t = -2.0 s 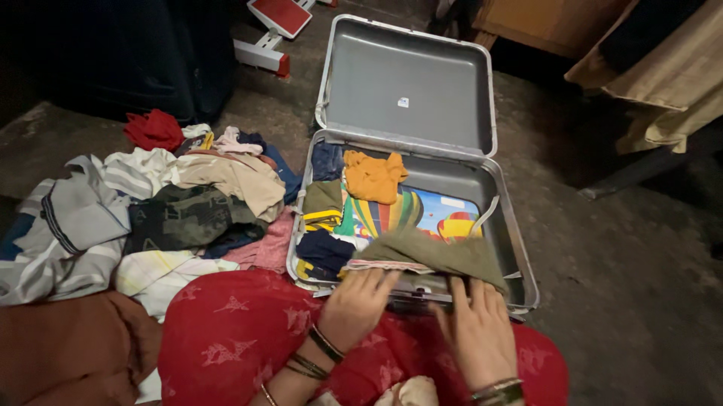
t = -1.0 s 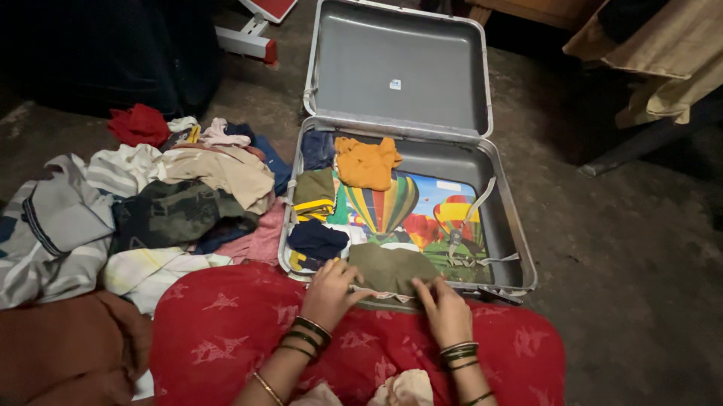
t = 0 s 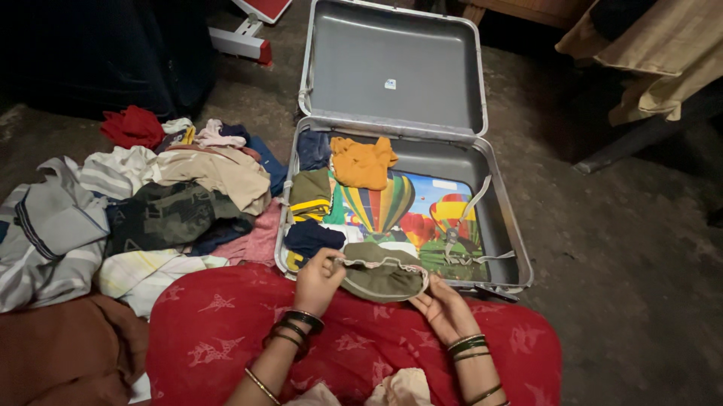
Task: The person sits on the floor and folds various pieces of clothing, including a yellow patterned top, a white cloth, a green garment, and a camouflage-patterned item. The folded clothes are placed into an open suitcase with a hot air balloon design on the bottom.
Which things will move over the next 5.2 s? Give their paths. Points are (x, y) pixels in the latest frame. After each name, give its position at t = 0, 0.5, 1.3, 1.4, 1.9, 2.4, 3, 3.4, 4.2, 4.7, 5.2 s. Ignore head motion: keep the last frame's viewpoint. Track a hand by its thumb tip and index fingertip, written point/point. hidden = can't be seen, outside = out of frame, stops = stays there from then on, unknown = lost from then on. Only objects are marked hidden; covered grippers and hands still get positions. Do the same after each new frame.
small olive green garment: (382, 274) (381, 271) (353, 284) (353, 287) (370, 281) (357, 304) (382, 279) (379, 275) (391, 282) stops
left hand: (342, 267)/(341, 256) (334, 259)/(334, 246) (298, 243)/(332, 237) (301, 241)/(334, 239) (312, 242)/(340, 250) (319, 249)/(346, 248) (345, 261)/(345, 238) (337, 255)/(334, 231) (352, 274)/(359, 238) (351, 272)/(361, 240) (358, 274)/(358, 242)
right hand: (435, 279)/(423, 272) (425, 281)/(426, 269) (429, 272)/(413, 277) (421, 276)/(397, 283) (427, 279)/(413, 260) (396, 290)/(365, 292) (424, 278)/(414, 274) (420, 277)/(433, 287) (437, 272)/(435, 278) (440, 271)/(437, 276) (433, 272)/(432, 280)

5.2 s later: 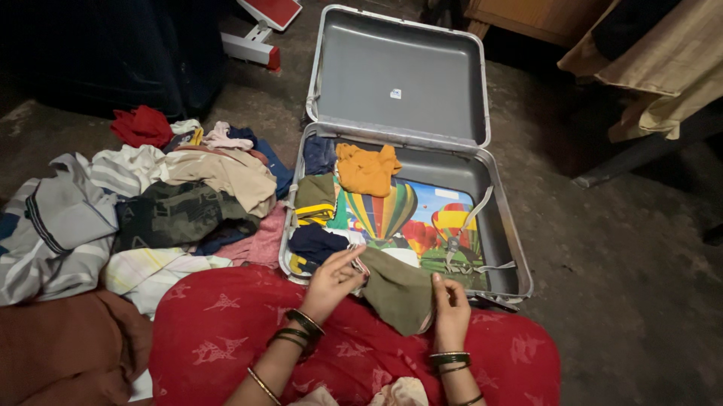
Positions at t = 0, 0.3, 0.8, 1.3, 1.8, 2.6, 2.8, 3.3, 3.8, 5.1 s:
small olive green garment: (398, 290) (395, 290) (390, 289) (387, 292) (392, 289) (390, 282) (390, 284) (385, 291) (380, 290) (370, 268)
left hand: (363, 279)/(364, 247) (353, 268)/(356, 247) (349, 263)/(353, 248) (347, 262)/(350, 252) (347, 263)/(355, 253) (350, 270)/(350, 243) (346, 266)/(347, 252) (346, 261)/(348, 261) (356, 267)/(349, 263) (357, 269)/(360, 257)
right hand: (437, 279)/(436, 288) (431, 281)/(430, 288) (426, 282)/(425, 289) (426, 282)/(423, 290) (434, 281)/(435, 286) (429, 283)/(433, 277) (431, 283)/(437, 277) (434, 284)/(431, 277) (417, 288)/(424, 270) (377, 301)/(383, 275)

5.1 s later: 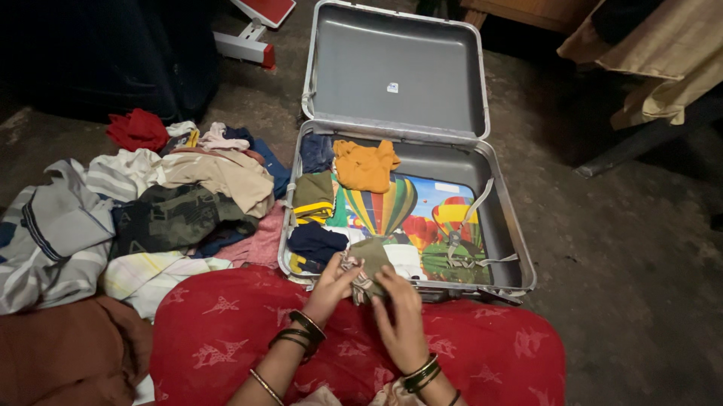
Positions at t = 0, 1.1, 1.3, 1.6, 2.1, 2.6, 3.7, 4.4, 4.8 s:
small olive green garment: (368, 266) (427, 238) (423, 237) (427, 234) (399, 260) (395, 258) stops
left hand: (356, 268)/(359, 255) (353, 270)/(355, 252) (355, 268)/(358, 255) (355, 267)/(360, 256) (356, 267)/(360, 257) (351, 269)/(356, 260) (347, 266)/(351, 257) (257, 237)/(250, 225) (237, 233)/(227, 226)
right hand: (376, 300)/(381, 273) (431, 251)/(444, 242) (430, 251)/(440, 241) (437, 247)/(445, 238) (420, 269)/(411, 264) (407, 270)/(402, 264) (400, 259)/(401, 248) (405, 261)/(409, 246) (404, 262)/(407, 247)

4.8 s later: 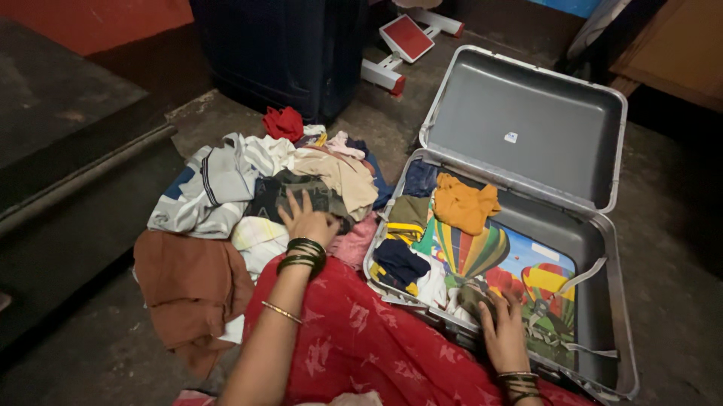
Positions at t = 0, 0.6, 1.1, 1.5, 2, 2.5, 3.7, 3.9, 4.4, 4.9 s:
camouflage shorts: (296, 198) (289, 195) (290, 162) (273, 131) (233, 129) (192, 207) (91, 167) (67, 158) (433, 124) (440, 296)
beige striped shirt: (339, 176) (339, 176) (338, 211) (339, 215) (319, 218) (311, 215) (244, 229) stops
left hand: (337, 225)/(330, 217) (316, 199)/(319, 195) (262, 140)/(267, 131) (263, 114)/(269, 99) (243, 112)/(199, 87) (274, 195)/(226, 167) (46, 217)/(42, 206) (50, 176)/(40, 152) (313, 102)/(374, 82) (338, 226)/(352, 225)
right hand: (483, 307)/(490, 292) (484, 307)/(495, 290) (484, 307)/(491, 292) (481, 307)/(490, 291) (481, 308)/(489, 293) (481, 309)/(487, 295) (478, 312)/(484, 298) (477, 310)/(479, 297) (523, 303)/(484, 291) (552, 321)/(526, 299)

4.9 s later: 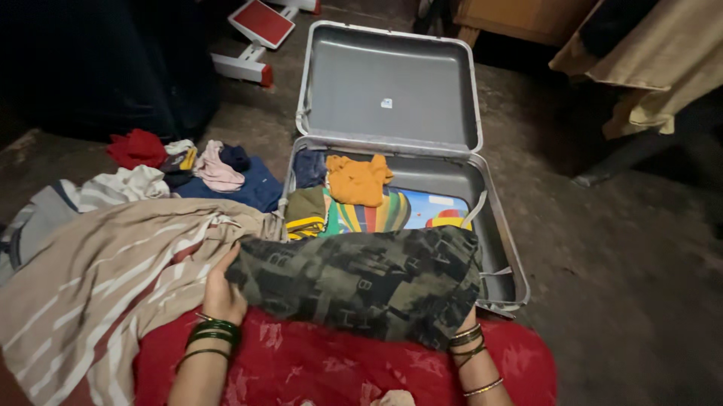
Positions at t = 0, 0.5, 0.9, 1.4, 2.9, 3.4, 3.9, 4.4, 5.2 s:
camouflage shorts: (359, 282) (372, 287) (356, 291) (353, 288) (393, 234) (395, 294) (383, 288) (376, 296) (389, 307)
left hand: (235, 245)/(253, 239) (393, 332)/(400, 302) (398, 355)/(405, 308) (392, 347)/(415, 324) (221, 114)/(185, 58) (288, 157)/(311, 128) (307, 175)/(311, 156) (310, 211)/(314, 203) (322, 238)/(308, 211)
right hand: (459, 272)/(435, 260) (448, 281)/(422, 272) (424, 298)/(403, 287) (415, 302)/(402, 290) (587, 177)/(598, 171) (540, 191)/(549, 203) (525, 203)/(504, 204) (496, 221)/(485, 227) (507, 241)/(492, 234)

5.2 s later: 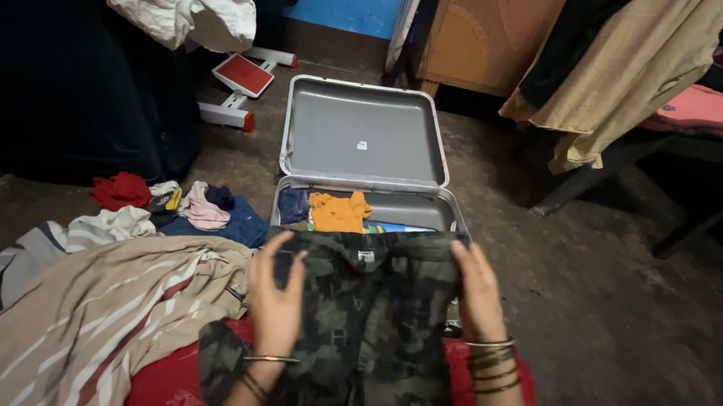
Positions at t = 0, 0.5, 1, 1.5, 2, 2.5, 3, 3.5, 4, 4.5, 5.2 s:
camouflage shorts: (364, 316) (387, 341) (396, 365) (390, 353) (364, 373) (371, 353) (365, 351) (389, 284) (432, 244) (452, 266) (457, 268)
left hand: (299, 258)/(285, 234) (376, 317)/(362, 279) (372, 355)/(379, 328) (370, 329)/(368, 306) (372, 341)/(380, 312) (352, 335)/(344, 315) (371, 327)/(364, 304) (403, 260)/(366, 195) (435, 300)/(439, 266) (409, 302)/(405, 284) (420, 329)/(417, 320)
right hand: (460, 247)/(447, 243) (470, 264)/(446, 247) (500, 310)/(471, 301) (452, 268)/(464, 244) (386, 334)/(387, 295) (437, 325)/(447, 291) (448, 304)/(462, 253) (453, 230)/(452, 177) (470, 174)/(475, 136) (512, 198)/(513, 140) (523, 203)/(530, 151)

